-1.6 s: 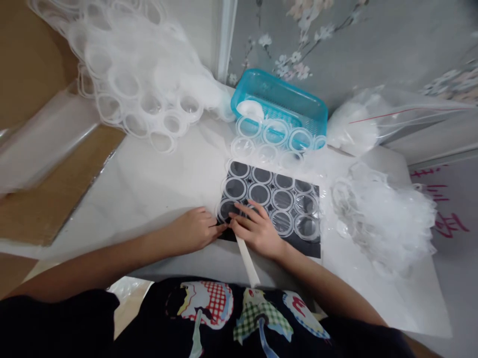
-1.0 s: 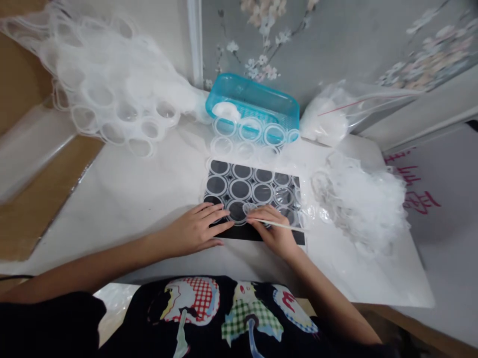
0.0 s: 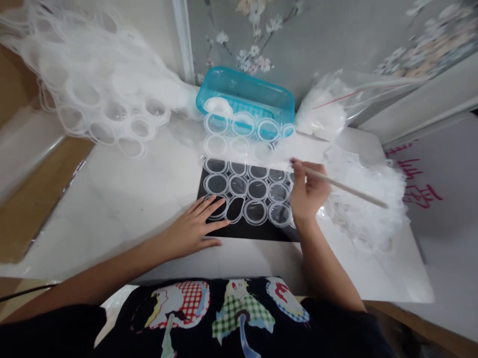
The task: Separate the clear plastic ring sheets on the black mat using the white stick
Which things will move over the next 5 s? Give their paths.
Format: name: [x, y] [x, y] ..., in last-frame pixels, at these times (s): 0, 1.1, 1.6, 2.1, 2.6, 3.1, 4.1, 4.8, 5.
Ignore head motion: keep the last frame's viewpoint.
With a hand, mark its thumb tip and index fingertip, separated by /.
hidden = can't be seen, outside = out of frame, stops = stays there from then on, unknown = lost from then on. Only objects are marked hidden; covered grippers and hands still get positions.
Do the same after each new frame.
white stick: [342, 186] [282, 229] [312, 216] [314, 217] [314, 219] [315, 221] [339, 219] [323, 236] [380, 211]
left hand: [221, 242]/[230, 223] [251, 256]/[254, 233] [266, 256]/[272, 236] [271, 251]/[275, 232] [273, 250]/[278, 231] [274, 249]/[278, 231] [289, 247]/[295, 232] stops
right hand: [294, 172]/[287, 167] [280, 203]/[272, 204] [285, 216]/[280, 217] [289, 219]/[286, 221] [289, 219]/[285, 221] [290, 220]/[285, 222] [312, 219]/[305, 219] [308, 223]/[301, 221] [363, 200]/[346, 194]

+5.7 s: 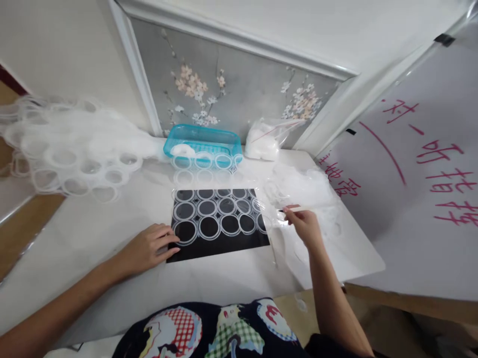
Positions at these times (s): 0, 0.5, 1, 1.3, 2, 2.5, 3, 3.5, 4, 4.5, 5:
white stick: [308, 208] [235, 203] [206, 200] [202, 205] [226, 173] [203, 203] [203, 214] [210, 191] [202, 206] [193, 244] [227, 212]
left hand: [177, 245]/[181, 243] [174, 243]/[170, 248] [178, 243]/[181, 226] [178, 241]/[181, 225] [178, 240]/[183, 228] [174, 238]/[180, 225] [176, 240]/[181, 226] [176, 240]/[182, 231] [177, 240]/[181, 229] [178, 242]/[183, 231] [194, 248]/[197, 227]
right hand: [285, 207]/[286, 218] [215, 206]/[213, 206] [186, 212]/[184, 216] [185, 216]/[182, 219] [205, 179]/[199, 180] [185, 216]/[183, 218] [185, 224]/[180, 226] [191, 197]/[190, 199] [184, 220]/[183, 223] [187, 221]/[181, 224] [205, 219]/[203, 220]

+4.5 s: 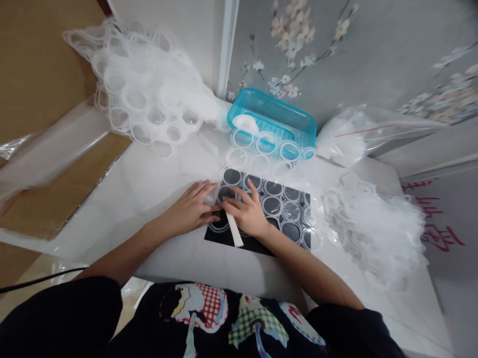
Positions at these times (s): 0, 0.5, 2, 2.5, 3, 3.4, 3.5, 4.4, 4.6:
white stick: [233, 227] [278, 209] [300, 213] [303, 214] [302, 215] [282, 232] [310, 214] [324, 222] [323, 223]
left hand: [218, 218]/[223, 208] [232, 231]/[239, 211] [255, 241]/[258, 212] [265, 246]/[267, 214] [265, 248]/[266, 213] [267, 259]/[268, 214] [266, 259]/[267, 214] [290, 259]/[287, 218] [288, 258]/[287, 219]
right hand: [231, 201]/[225, 201] [251, 207]/[248, 206] [277, 210]/[272, 209] [277, 209]/[271, 206] [277, 209]/[272, 206] [280, 206]/[273, 201] [300, 195]/[292, 189] [298, 212]/[292, 210] [298, 213]/[292, 209]

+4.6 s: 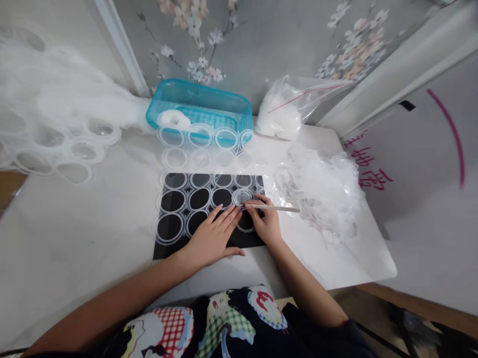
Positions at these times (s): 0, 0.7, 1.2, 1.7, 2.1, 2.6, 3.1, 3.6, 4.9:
white stick: [273, 208] [304, 202] [307, 212] [296, 206] [296, 209] [295, 207] [375, 182] hidden [284, 238]
left hand: [246, 254]/[242, 213] [254, 259]/[248, 214] [269, 252]/[265, 213] unknown
right hand: [249, 205]/[244, 203] [284, 191]/[278, 190] [285, 199]/[278, 196] [271, 201]/[266, 200] [271, 204]/[265, 201] [270, 204]/[265, 201] [341, 173]/[322, 171] unknown

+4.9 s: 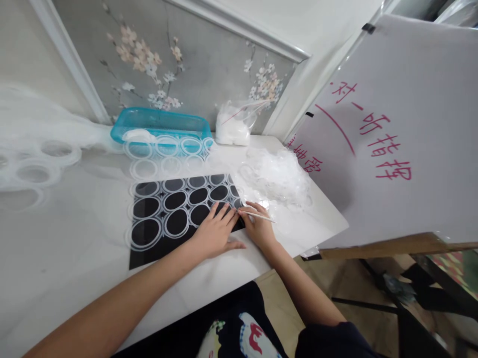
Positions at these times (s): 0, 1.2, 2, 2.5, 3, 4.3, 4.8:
white stick: [258, 216] [260, 204] [259, 202] [255, 201] [256, 205] [226, 231] [227, 281]
left hand: [247, 247]/[239, 213] [240, 209]/[242, 209] [240, 209]/[243, 209] [239, 213]/[237, 214] [239, 217]/[239, 212] unknown
right hand: [242, 211]/[236, 212] [248, 203]/[243, 209] [246, 203]/[250, 218] [248, 199]/[243, 209] [246, 204]/[242, 209] [183, 233]/[172, 228] [154, 296]/[136, 295]

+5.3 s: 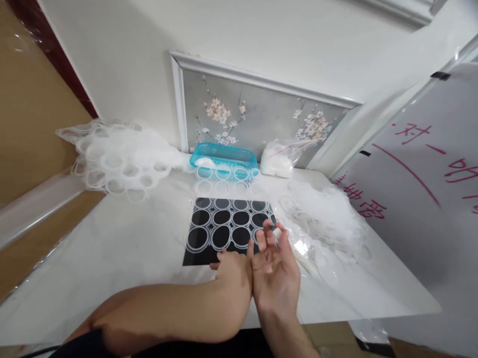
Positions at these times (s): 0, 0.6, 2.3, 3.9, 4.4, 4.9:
white stick: [247, 246] [230, 231] [231, 217] [291, 209] [275, 235] [278, 237]
clear plastic ring sheet: [229, 204] [223, 205] [215, 204] [234, 202] stops
left hand: [250, 293]/[254, 281] [193, 319]/[204, 279] [192, 319]/[202, 271] [223, 310]/[227, 264] [248, 303]/[247, 265] [252, 298]/[249, 263]
right hand: [280, 232]/[271, 228] [202, 239]/[198, 240] [224, 210]/[219, 209] [260, 210]/[251, 210] [251, 240]/[248, 242] [251, 241]/[248, 242]

